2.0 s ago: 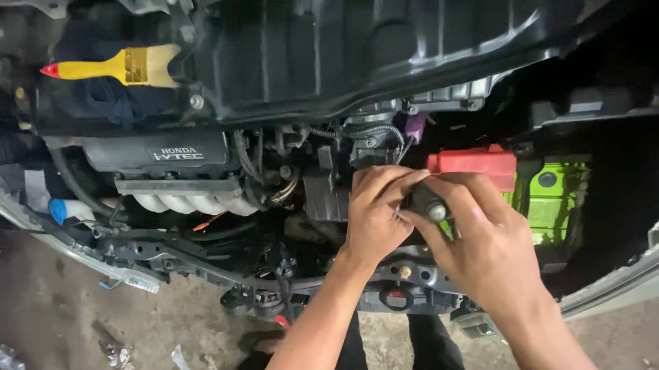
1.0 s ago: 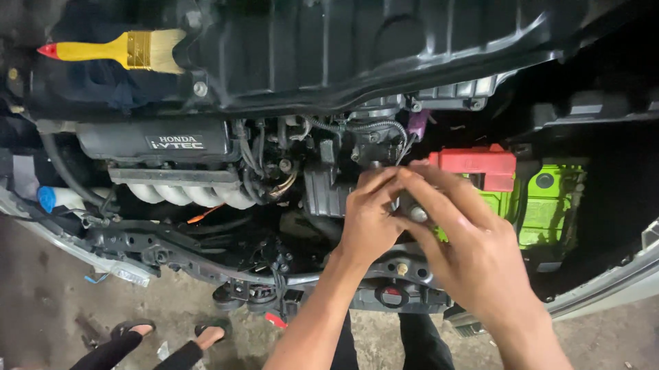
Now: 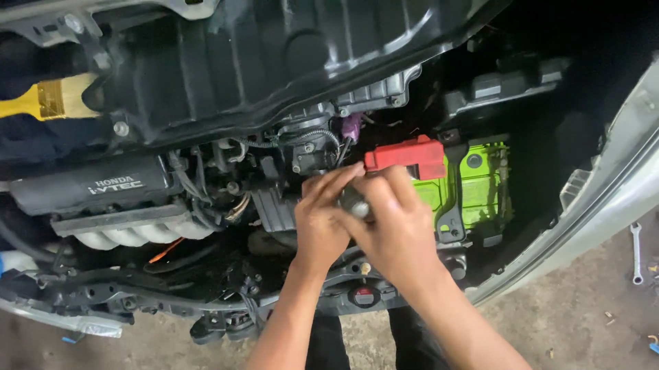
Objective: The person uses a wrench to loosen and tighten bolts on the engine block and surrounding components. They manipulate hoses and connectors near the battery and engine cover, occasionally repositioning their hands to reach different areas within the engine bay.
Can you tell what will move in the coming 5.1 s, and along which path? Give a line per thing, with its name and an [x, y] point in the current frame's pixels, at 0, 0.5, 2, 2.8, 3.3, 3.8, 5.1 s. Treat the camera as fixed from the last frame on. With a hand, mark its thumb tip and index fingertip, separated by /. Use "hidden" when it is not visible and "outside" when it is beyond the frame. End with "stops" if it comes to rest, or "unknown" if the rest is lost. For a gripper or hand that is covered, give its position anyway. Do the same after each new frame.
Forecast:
black-handled screwdriver: [354, 203] [329, 208] [334, 213] [335, 214] [332, 218] [338, 221] [570, 238]
left hand: [357, 192]/[359, 169] [356, 194]/[358, 165] [343, 200]/[352, 176] [336, 204]/[348, 177] [333, 197]/[336, 175] [346, 213]/[353, 183] [354, 209]/[315, 158]
right hand: [330, 212]/[358, 187] [320, 221]/[319, 183] [335, 220]/[346, 198] [332, 225]/[325, 187] [329, 222]/[314, 194] [336, 226]/[336, 207] [547, 239]/[550, 228]

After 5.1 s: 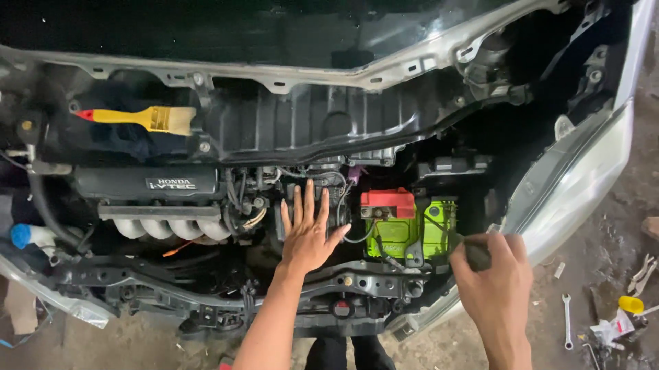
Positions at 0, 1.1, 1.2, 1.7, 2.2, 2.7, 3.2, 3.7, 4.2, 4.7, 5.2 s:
black-handled screwdriver: [474, 253] [464, 251] [465, 247] [495, 209] [473, 200] [465, 191] [457, 186] [457, 182] [473, 191] [464, 198] [466, 201]
left hand: [346, 228]/[326, 188] [349, 227]/[326, 191] [354, 225]/[327, 196] [434, 229]/[421, 202] [422, 242]/[419, 210] [425, 253]/[421, 220] [428, 256]/[420, 221] [425, 256]/[418, 220] [454, 195]/[471, 193] [456, 182]/[460, 182] [465, 183]/[467, 178]
right hand: [461, 251]/[465, 247] [452, 254]/[463, 240] [461, 257]/[467, 241] [492, 219]/[498, 200] [460, 201]/[467, 199] [466, 194]/[470, 198] [460, 200]/[470, 195] [457, 190]/[476, 194] [471, 200]/[487, 193] [467, 190]/[493, 202] [464, 196]/[478, 193]

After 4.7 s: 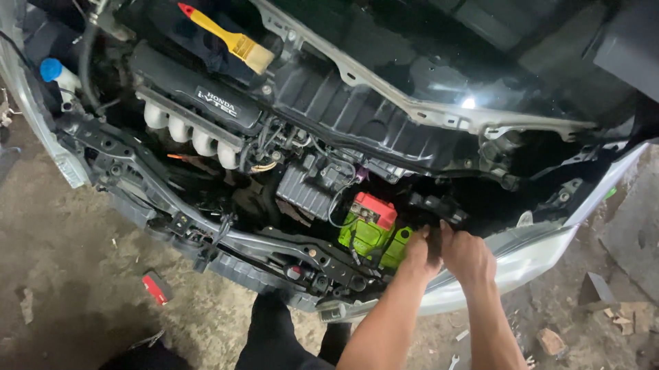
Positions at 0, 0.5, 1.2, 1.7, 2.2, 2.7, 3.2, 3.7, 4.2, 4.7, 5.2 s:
black-handled screwdriver: [435, 236] [434, 240] [438, 239] [444, 235] [436, 290] [394, 306] [380, 270] [371, 269] [378, 265] [392, 250] [388, 239]
left hand: [433, 223]/[436, 224] [439, 227]/[441, 225] [435, 228]/[438, 226] [437, 231]/[439, 227] [366, 250]/[365, 256] [382, 274]/[386, 280] [381, 243]/[384, 243] [376, 241]/[380, 244] [379, 236]/[382, 235] [385, 230]/[389, 232] [387, 233]/[394, 235]
right hand: [442, 230]/[454, 249] [439, 232]/[448, 236] [442, 231]/[458, 246] [436, 235]/[448, 237] [452, 309]/[454, 309] [391, 312]/[398, 302] [377, 281]/[388, 269] [368, 277]/[365, 277] [374, 276]/[388, 262] [385, 257]/[395, 250] [393, 262]/[390, 249]

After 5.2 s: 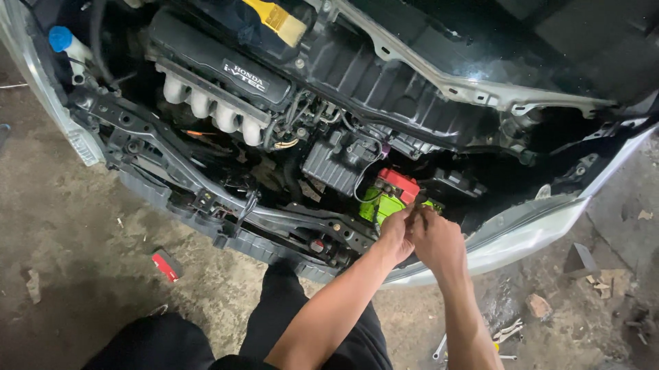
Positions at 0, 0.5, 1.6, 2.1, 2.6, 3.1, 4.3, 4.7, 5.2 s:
black-handled screwdriver: [417, 212] [413, 214] [412, 218] [402, 227] [398, 232] [405, 231] [415, 202] [412, 228] [397, 216]
left hand: [411, 206]/[417, 208] [410, 202]/[417, 209] [385, 199]/[386, 194] [367, 209]/[375, 199] [364, 215]/[374, 193] [366, 222]/[384, 201] [374, 227]/[390, 199] [355, 235]/[366, 214] [362, 228]/[365, 216]
right hand: [422, 234]/[418, 222] [406, 224]/[413, 228] [410, 223]/[418, 218] [396, 236]/[409, 228] [393, 239]/[405, 231] [401, 237]/[413, 230] [417, 210]/[417, 210] [403, 232]/[417, 227] [394, 227]/[402, 214]

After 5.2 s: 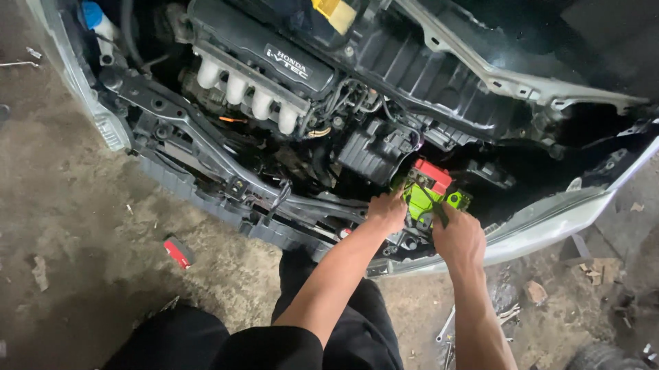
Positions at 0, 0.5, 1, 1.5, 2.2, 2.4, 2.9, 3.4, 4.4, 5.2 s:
black-handled screwdriver: [437, 208] [451, 197] [434, 215] [447, 210] [365, 235] [345, 230] [335, 221] [339, 216] [306, 192] [291, 192]
left hand: [395, 219]/[397, 207] [409, 221]/[406, 206] [406, 220]/[410, 196] [399, 220]/[404, 196] [310, 198]/[313, 182] [301, 205]/[300, 191] [302, 206]/[300, 196] [298, 173]/[300, 166] [287, 163]/[284, 160] [273, 181]/[283, 156]
right hand: [436, 218]/[441, 205] [452, 198]/[450, 196] [433, 234]/[438, 216] [448, 224]/[446, 209] [361, 243]/[370, 235] [340, 240]/[349, 227] [334, 235]/[340, 221] [335, 223]/[342, 211] [305, 200]/[309, 194] [289, 195]/[290, 202]

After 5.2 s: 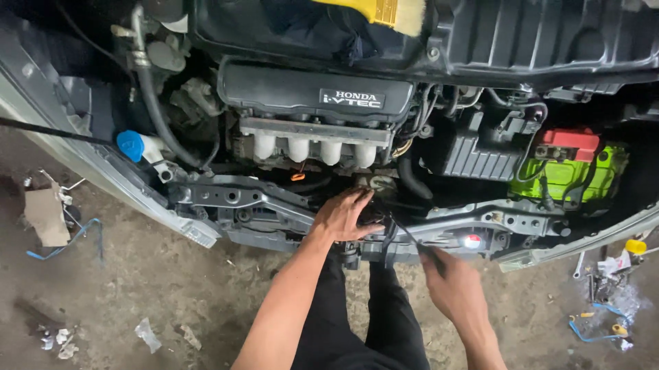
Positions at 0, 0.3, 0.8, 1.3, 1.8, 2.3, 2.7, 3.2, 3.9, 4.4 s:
black-handled screwdriver: [422, 250] [417, 251] [399, 239] [400, 247] [398, 246] [395, 245] [388, 244] [422, 243] [431, 207] [413, 192]
left hand: [382, 228]/[373, 190] [379, 224]/[370, 190] [376, 227]/[368, 191] [375, 225]/[368, 191] [366, 228]/[351, 192] [365, 227]/[352, 195] [365, 227]/[352, 195] [368, 228]/[352, 197] [361, 220]/[350, 195] [358, 222]/[349, 193]
right hand: [425, 258]/[424, 259] [416, 266]/[422, 248] [402, 251]/[402, 231] [406, 255]/[398, 262] [398, 259]/[401, 235] [395, 260]/[397, 239] [388, 258]/[395, 240] [424, 257]/[427, 238] [427, 221]/[434, 201] [408, 205]/[416, 186]

